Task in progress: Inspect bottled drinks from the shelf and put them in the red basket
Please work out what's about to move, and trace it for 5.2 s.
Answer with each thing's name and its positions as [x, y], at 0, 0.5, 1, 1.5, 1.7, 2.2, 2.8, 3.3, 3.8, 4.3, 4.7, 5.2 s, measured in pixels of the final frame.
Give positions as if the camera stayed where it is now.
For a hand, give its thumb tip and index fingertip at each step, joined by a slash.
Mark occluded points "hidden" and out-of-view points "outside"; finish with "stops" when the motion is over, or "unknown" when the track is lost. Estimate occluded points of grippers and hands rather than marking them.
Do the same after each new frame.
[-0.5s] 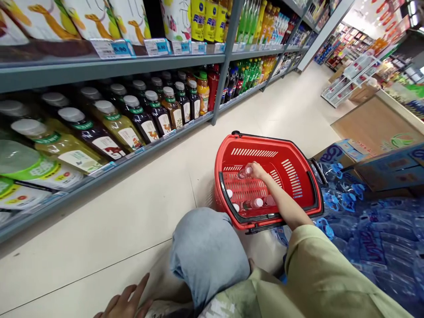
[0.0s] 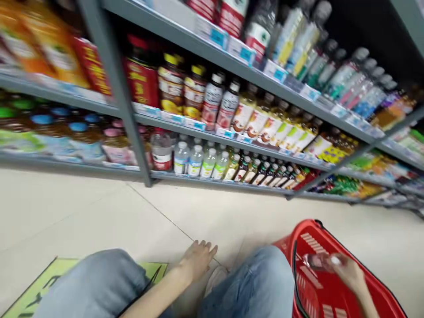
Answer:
clear soda water bottle with green and white label: [319, 261] [249, 208] [204, 216] [216, 211] [218, 216] [208, 219] [209, 217] [209, 218] [209, 215] [203, 222] [207, 222] [206, 225]
left hand: [207, 268]/[217, 248] [215, 235]/[211, 207] [204, 242]/[199, 228] [201, 244]/[205, 226] [192, 227]/[214, 246] [215, 267]/[210, 262] [200, 237]/[209, 249] [202, 238]/[211, 254] [213, 249]/[211, 246] [215, 252]/[211, 248] [215, 253]/[209, 244] [214, 256]/[207, 249]
right hand: [327, 255]/[333, 260] [264, 208]/[264, 194] [214, 176]/[212, 182] [236, 177]/[230, 180] [237, 177]/[230, 181] [215, 178]/[213, 184] [216, 177]/[214, 182] [214, 177]/[213, 182] [218, 173]/[207, 184] [204, 184]/[198, 196] [198, 190]/[208, 192] [202, 186]/[207, 192]

